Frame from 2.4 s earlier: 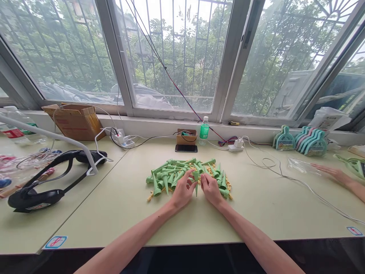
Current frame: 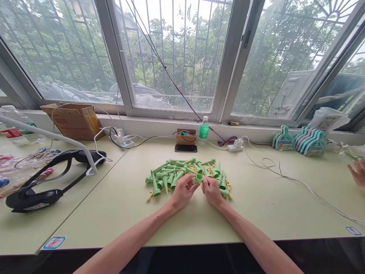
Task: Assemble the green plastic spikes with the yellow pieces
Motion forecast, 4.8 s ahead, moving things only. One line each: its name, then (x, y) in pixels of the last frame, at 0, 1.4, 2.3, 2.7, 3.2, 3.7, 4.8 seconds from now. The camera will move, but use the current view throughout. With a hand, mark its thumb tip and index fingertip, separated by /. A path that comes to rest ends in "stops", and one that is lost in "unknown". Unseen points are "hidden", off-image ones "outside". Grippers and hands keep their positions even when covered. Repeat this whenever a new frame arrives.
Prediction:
left hand: (198, 184)/(197, 178) (195, 178)/(200, 197) (199, 184)/(196, 193) (199, 185)/(193, 191) (200, 188)/(195, 191) (200, 188)/(196, 190) (198, 188)/(198, 190)

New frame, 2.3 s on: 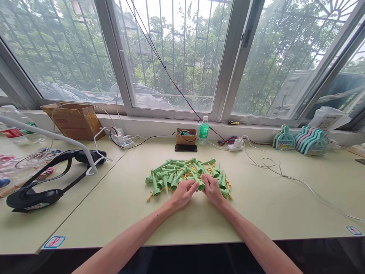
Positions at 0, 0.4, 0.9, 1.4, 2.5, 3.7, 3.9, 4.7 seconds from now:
left hand: (199, 183)/(196, 192) (199, 185)/(193, 191) (200, 188)/(195, 190) (200, 188)/(196, 190) (198, 188)/(198, 190) (197, 179)/(195, 175) (195, 174)/(195, 176) (201, 185)/(197, 177)

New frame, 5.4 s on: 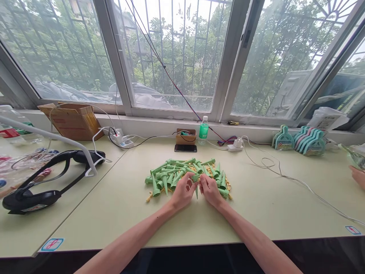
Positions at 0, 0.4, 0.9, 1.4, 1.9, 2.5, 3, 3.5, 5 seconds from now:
left hand: (197, 182)/(196, 179) (197, 183)/(196, 180) (197, 183)/(196, 179) (192, 175)/(190, 192) (192, 173)/(195, 195) (193, 174)/(199, 191) (194, 175)/(198, 190) (195, 177)/(196, 187) (197, 186)/(201, 179)

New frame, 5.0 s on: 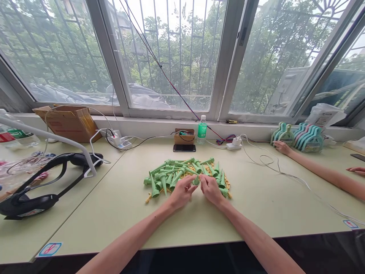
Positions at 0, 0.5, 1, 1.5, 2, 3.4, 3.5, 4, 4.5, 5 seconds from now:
left hand: (197, 185)/(200, 178) (198, 184)/(201, 176) (195, 176)/(194, 185) (197, 178)/(197, 189) (196, 178)/(191, 185) (196, 180)/(193, 182) stops
right hand: (200, 175)/(202, 187) (200, 175)/(201, 186) (202, 174)/(203, 184) (201, 175)/(202, 185) (201, 175)/(200, 184) stops

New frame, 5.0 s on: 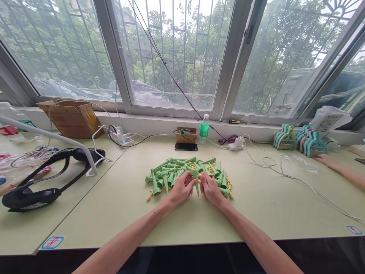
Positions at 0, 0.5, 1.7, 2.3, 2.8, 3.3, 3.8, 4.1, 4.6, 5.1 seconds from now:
left hand: (198, 179)/(194, 180) (198, 180)/(194, 181) (200, 184)/(196, 182) (200, 184)/(200, 181) (195, 185)/(203, 180) (194, 186)/(203, 179) (195, 176)/(194, 189) (196, 176)/(197, 188) (200, 181)/(196, 187) (201, 185)/(198, 181)
right hand: (202, 175)/(199, 182) (202, 175)/(200, 183) (203, 174)/(203, 188) (203, 175)/(205, 192) (202, 176)/(204, 195) (202, 175)/(204, 192) (203, 175)/(204, 189) (202, 176)/(203, 189) (202, 176)/(204, 186) (201, 177)/(202, 186)

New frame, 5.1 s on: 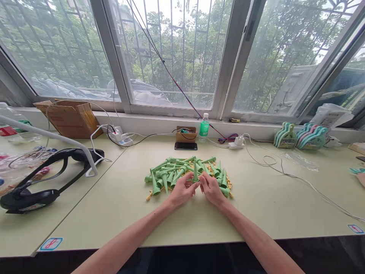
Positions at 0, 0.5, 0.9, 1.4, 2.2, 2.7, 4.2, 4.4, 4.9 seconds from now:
green plastic spike: (196, 175) (197, 178) (199, 176) (197, 179) (197, 182) (200, 186) (199, 185) (198, 182) (196, 176)
left hand: (201, 185)/(198, 181) (201, 185)/(201, 180) (201, 182)/(197, 175) (196, 174)/(197, 181) (197, 177)/(198, 179) (202, 183)/(196, 181) (201, 187)/(200, 186) (199, 183)/(198, 182) (193, 173)/(195, 176)

